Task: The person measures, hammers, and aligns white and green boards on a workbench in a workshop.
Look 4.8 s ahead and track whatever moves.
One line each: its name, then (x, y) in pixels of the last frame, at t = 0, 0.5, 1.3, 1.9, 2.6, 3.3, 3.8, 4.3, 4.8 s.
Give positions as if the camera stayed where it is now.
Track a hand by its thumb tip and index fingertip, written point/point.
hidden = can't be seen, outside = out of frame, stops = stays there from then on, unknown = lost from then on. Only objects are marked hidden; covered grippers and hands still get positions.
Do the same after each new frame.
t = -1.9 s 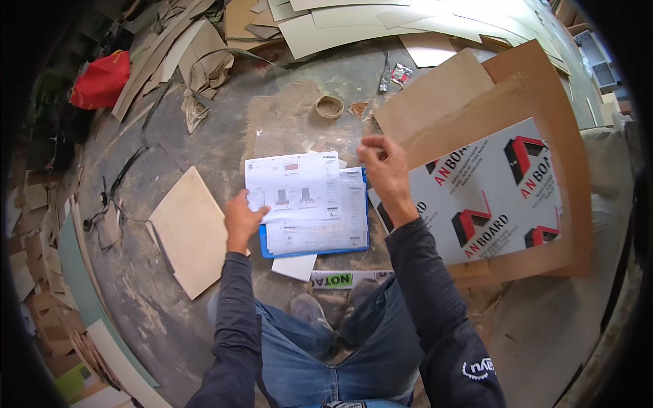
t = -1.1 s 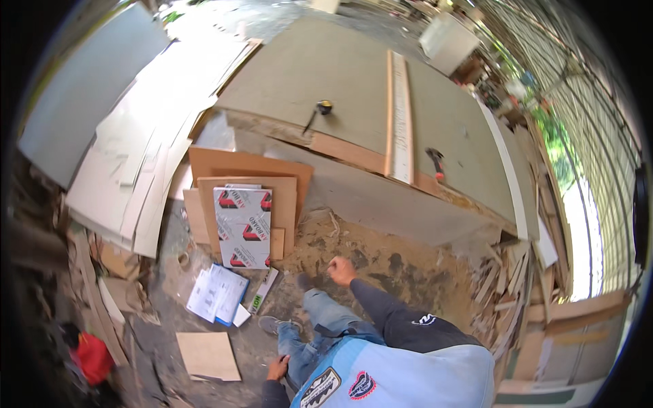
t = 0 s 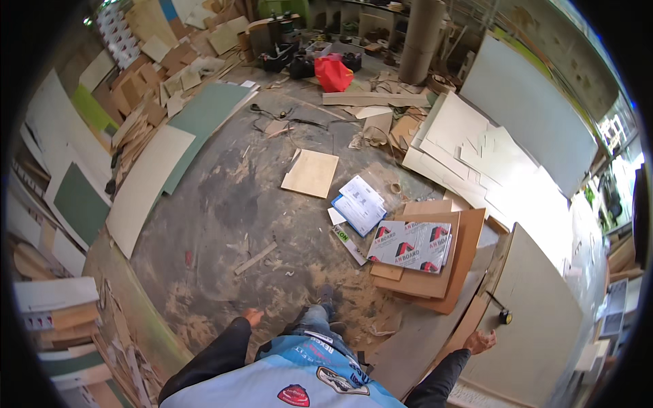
black and yellow tape measure: (505, 317) (508, 317) (434, 214) (346, 192) (271, 101) (273, 85) (274, 63) (259, 64) (244, 89)
left hand: (264, 316)/(261, 317) (304, 296)/(301, 297) (304, 313)/(305, 316) (249, 236)/(252, 240) (237, 181)/(237, 185) (209, 121)/(209, 126) (231, 100)/(231, 104) (241, 96)/(240, 100) (237, 97)/(236, 99)
right hand: (483, 334)/(493, 332) (507, 326)/(518, 308) (446, 209)/(437, 215) (345, 198)/(351, 202) (273, 110)/(275, 112) (278, 90)/(279, 94) (277, 68)/(278, 71) (262, 72)/(266, 75) (246, 98)/(251, 100)

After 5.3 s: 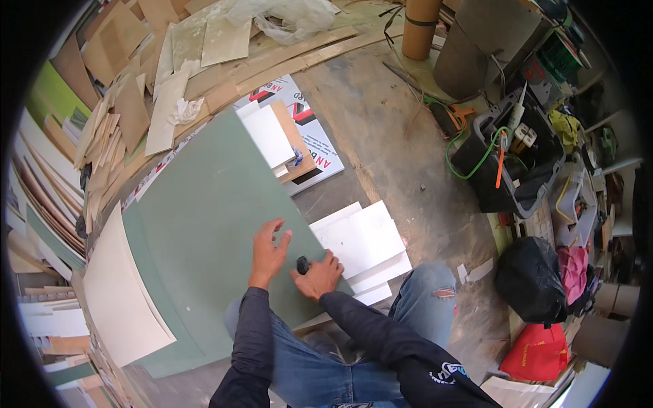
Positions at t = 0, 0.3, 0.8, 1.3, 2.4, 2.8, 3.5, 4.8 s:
black and yellow tape measure: (303, 265) (273, 287) (320, 238) (368, 270) (330, 192) stops
large green sheet: (209, 240) (186, 253) (179, 252) stops
left hand: (289, 235)/(284, 223) (285, 237)/(278, 226) (318, 228)/(316, 229) (265, 153)/(270, 161) (296, 240)/(291, 235) stops
right hand: (296, 271)/(313, 265) (264, 294)/(276, 284) (309, 241)/(321, 234) (361, 271)/(365, 263) (322, 188)/(330, 193) (320, 192)/(331, 195) stops

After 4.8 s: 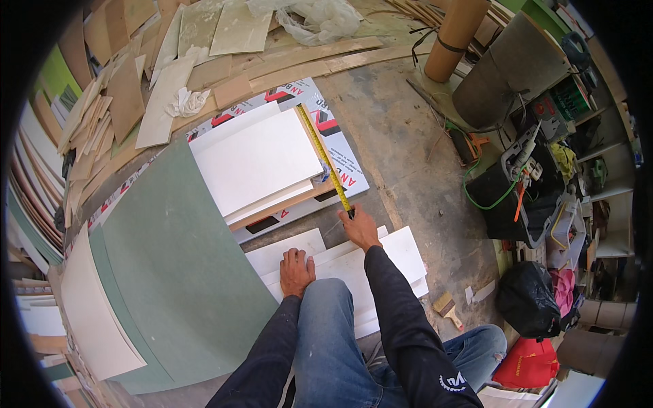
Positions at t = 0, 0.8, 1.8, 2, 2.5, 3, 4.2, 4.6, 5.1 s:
black and yellow tape measure: (351, 211) (354, 215) (360, 213) (367, 240) (358, 276) (363, 274) (360, 271) (358, 279) (364, 282)
large green sheet: (175, 267) (175, 267) (175, 267) (175, 267) (175, 267) (177, 270) (205, 342) (212, 340) (217, 347)
left hand: (311, 259)/(304, 255) (311, 259)/(304, 254) (311, 258)/(305, 254) (312, 259)/(305, 255) (307, 259)/(301, 253) (274, 294)/(268, 292) outside (325, 401)/(325, 399) (341, 397)/(343, 394)
right hand: (340, 212)/(352, 210) (344, 216)/(357, 212) (351, 212)/(360, 208) (359, 239)/(368, 231) (348, 279)/(366, 263) (354, 275)/(365, 264) (356, 266)/(368, 254) (358, 259)/(366, 247) (265, 281)/(276, 267)

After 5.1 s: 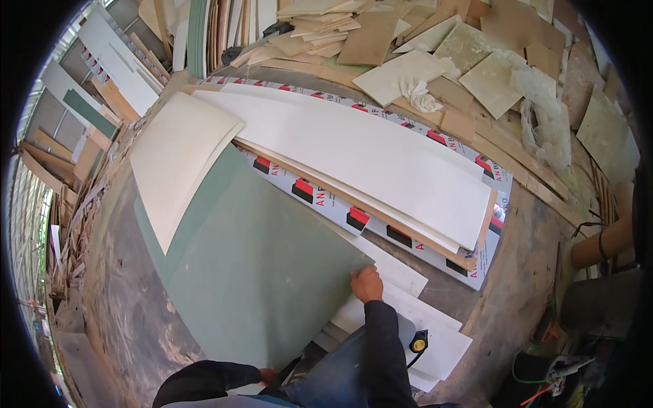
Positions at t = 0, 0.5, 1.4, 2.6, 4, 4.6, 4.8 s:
large green sheet: (260, 267) (258, 259) (241, 263) (236, 280) (172, 235) (150, 189) (150, 189)
large cream sheet: (179, 161) (179, 161) (179, 161) (179, 161) (179, 161) (139, 145) (136, 146)
left hand: (277, 387)/(280, 387) (280, 373)/(280, 371) (262, 376)/(264, 373) (284, 381)/(285, 380) (256, 222)/(221, 245) (265, 228)/(227, 254) (266, 227)/(227, 254)
right hand: (352, 271)/(368, 270) (346, 251)/(369, 230) (325, 264)/(344, 241) (343, 261)/(353, 258) (281, 225)/(292, 213) (220, 155)/(227, 158) (213, 153)/(224, 153)

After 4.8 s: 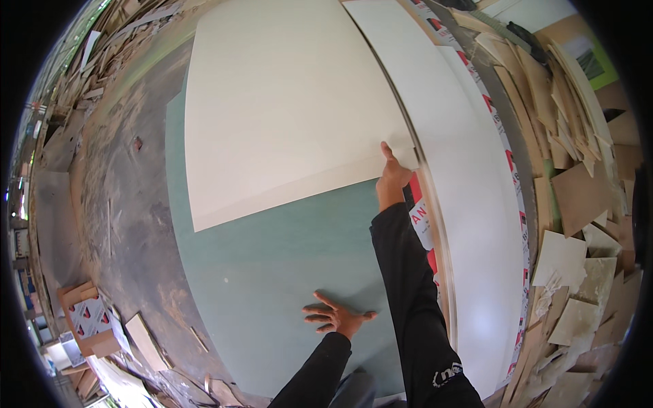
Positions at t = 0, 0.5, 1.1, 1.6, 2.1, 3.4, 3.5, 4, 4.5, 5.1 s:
large cream sheet: (286, 107) (286, 127) (285, 143) (291, 155) (271, 244) (307, 346) (294, 355) (300, 344) stops
long plywood board with one white face: (431, 209) (431, 209) (431, 209) (431, 209) (431, 209) (431, 209) (431, 209) (431, 209) (454, 294) (413, 307)
long wide white board: (469, 189) (469, 189) (469, 189) (469, 189) (469, 189) (469, 189) (469, 189) (469, 189) (469, 189) outside
long narrow white board: hidden hidden hidden hidden hidden hidden hidden (460, 385) (460, 385) (424, 375)
left hand: (374, 311)/(312, 297) (366, 307)/(314, 295) (341, 294)/(311, 295) (329, 287)/(308, 289) (357, 303)/(338, 281) (278, 357)/(281, 354) (277, 361)/(284, 359) (281, 362)/(279, 363) (295, 363)/(297, 364) (406, 331)/(401, 325)
right hand: (384, 146)/(394, 156) (371, 191)/(382, 187) (370, 225)/(388, 230) (366, 215)/(384, 214) (388, 295)/(407, 294) (392, 374)/(394, 373) (396, 376)/(399, 376) (441, 403)/(439, 405) (448, 394)/(451, 391) outside/(421, 406)

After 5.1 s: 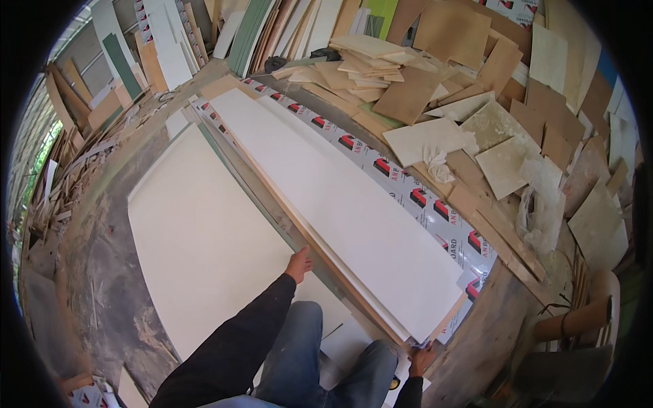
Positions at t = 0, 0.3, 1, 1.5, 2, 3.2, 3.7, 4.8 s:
black and yellow tape measure: (394, 384) (394, 384) (394, 384) (394, 384) (394, 384) (394, 384) hidden (437, 363)
long plywood board with one white face: (296, 222) (305, 225) (307, 222) (359, 281) (350, 306) (346, 267) (392, 294) (332, 263)
long wide white board: (326, 199) (338, 198) (341, 203) (432, 236) (427, 257) stops
long narrow white board: (326, 250) (337, 253) (324, 232) (372, 242) (352, 232) stops
left hand: (307, 246)/(310, 253) (316, 238)/(327, 238) (326, 246)/(334, 256) (338, 270)/(344, 279) (319, 315)/(327, 324) (410, 325)/(422, 303) (419, 322)/(424, 302) (357, 285)/(355, 264)
right hand: (431, 342)/(424, 343) (432, 346)/(425, 346) (434, 348)/(436, 349) (453, 378)/(454, 378) outside (504, 396)/(495, 398) (385, 378)/(394, 362) (426, 347)/(457, 346)

